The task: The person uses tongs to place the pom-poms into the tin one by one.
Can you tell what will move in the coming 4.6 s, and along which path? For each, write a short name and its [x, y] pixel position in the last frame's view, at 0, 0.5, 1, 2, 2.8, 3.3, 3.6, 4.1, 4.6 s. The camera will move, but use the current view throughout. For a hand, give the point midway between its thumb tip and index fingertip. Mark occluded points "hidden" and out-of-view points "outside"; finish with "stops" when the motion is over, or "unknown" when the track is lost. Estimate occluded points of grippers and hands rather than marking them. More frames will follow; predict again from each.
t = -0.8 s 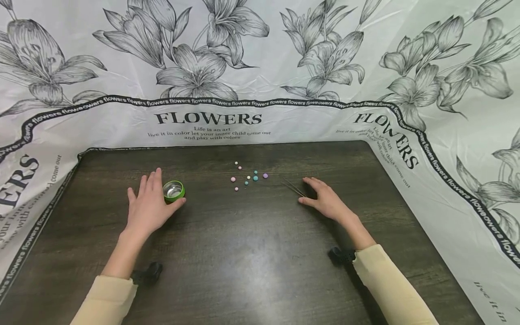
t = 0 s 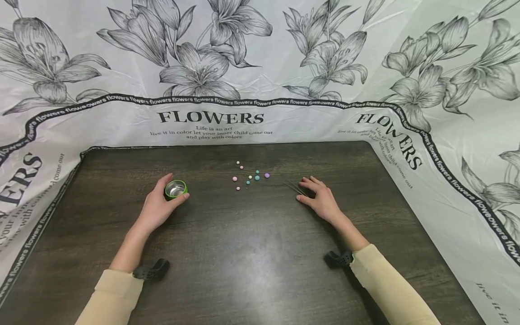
small green metal tin: [175, 190] [184, 189] [191, 187] [194, 184] stops
thin dark tweezers: [296, 189] [296, 189] [295, 188] [292, 184] [288, 180] [284, 180] stops
left hand: [175, 183] [185, 183] [192, 182] stops
right hand: [297, 191] [296, 191] [296, 191] [291, 184] [288, 183] [286, 183] [284, 183] stops

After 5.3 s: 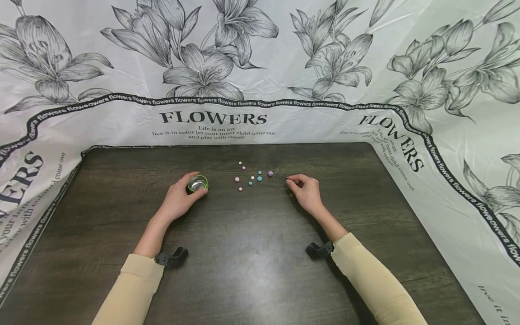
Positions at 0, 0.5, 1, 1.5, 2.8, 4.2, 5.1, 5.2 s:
thin dark tweezers: [284, 179] [277, 172] [260, 168] [240, 167] [215, 175] [233, 168] [273, 159] [275, 161]
purple pom-pom: [271, 173] [264, 167] [246, 162] [226, 164] [200, 174] [196, 181] stops
right hand: [285, 180] [278, 174] [261, 169] [240, 170] [216, 177] [233, 170] [272, 161] [275, 162]

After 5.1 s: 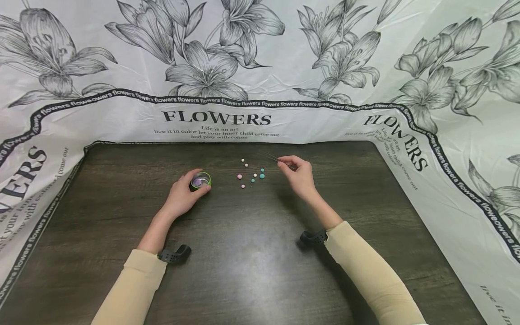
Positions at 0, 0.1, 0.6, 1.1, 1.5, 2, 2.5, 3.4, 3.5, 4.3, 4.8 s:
thin dark tweezers: [277, 160] [279, 162] [282, 166] [280, 171] [278, 173] [277, 175] [278, 175] [278, 174] [278, 173] [261, 170] [243, 174]
small teal pom-pom: [262, 170] [262, 170] [262, 170] [262, 170] [262, 170] [262, 170] [263, 171] [264, 170] [263, 170] [246, 166] [227, 170]
right hand: [275, 162] [278, 163] [282, 168] [280, 174] [279, 175] [278, 177] [278, 178] [279, 177] [278, 176] [262, 173] [245, 176]

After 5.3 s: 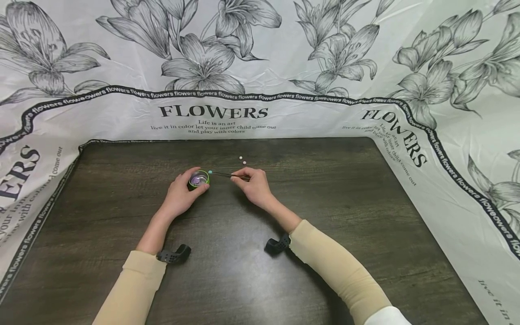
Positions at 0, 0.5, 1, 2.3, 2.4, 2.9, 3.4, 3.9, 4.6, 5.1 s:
thin dark tweezers: [227, 174] [220, 178] [223, 179] [267, 177] [269, 176] [276, 176] [276, 176] [275, 178] [275, 176] [260, 170]
large teal pom-pom: [260, 173] [260, 173] [260, 173] [260, 173] [260, 173] [260, 173] [260, 174] [260, 173] [260, 171] [245, 166]
right hand: [228, 178] [221, 180] [224, 180] [267, 180] [269, 178] [277, 178] [277, 179] [276, 180] [277, 178] [263, 173]

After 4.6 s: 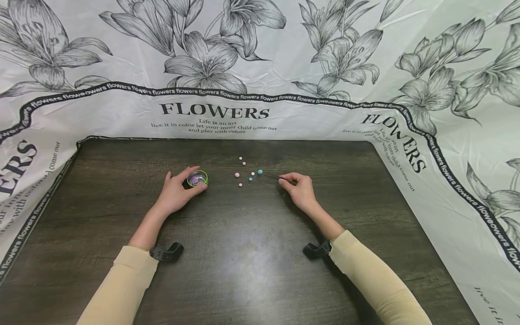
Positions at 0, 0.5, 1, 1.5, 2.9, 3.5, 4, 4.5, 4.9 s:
thin dark tweezers: [275, 177] [261, 171] [245, 169] [235, 170] [220, 176] [220, 177] [229, 174] [245, 171] [259, 169]
large teal pom-pom: [260, 172] [245, 167] [230, 166] [220, 167] [203, 173] hidden hidden [201, 181] [201, 181]
right hand: [277, 179] [263, 174] [248, 173] [238, 173] [221, 178] [220, 178] [228, 177] [246, 173] [259, 172]

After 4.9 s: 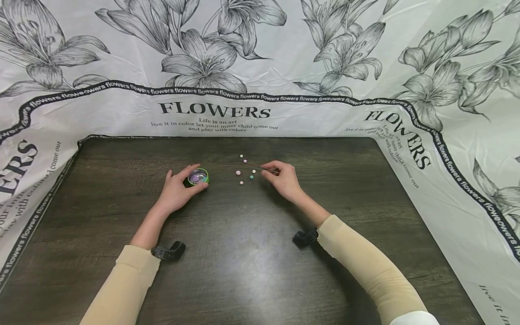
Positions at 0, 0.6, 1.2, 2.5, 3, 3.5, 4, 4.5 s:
thin dark tweezers: [259, 168] [269, 171] [270, 172] [270, 170] [262, 169] [248, 171] [231, 174] [218, 176]
small cream pom-pom: [253, 172] [253, 172] [253, 169] [253, 167] [246, 164] [232, 166] [214, 170] [200, 173]
right hand: [259, 170] [271, 174] [271, 175] [271, 174] [264, 172] [250, 175] [233, 177] [219, 179]

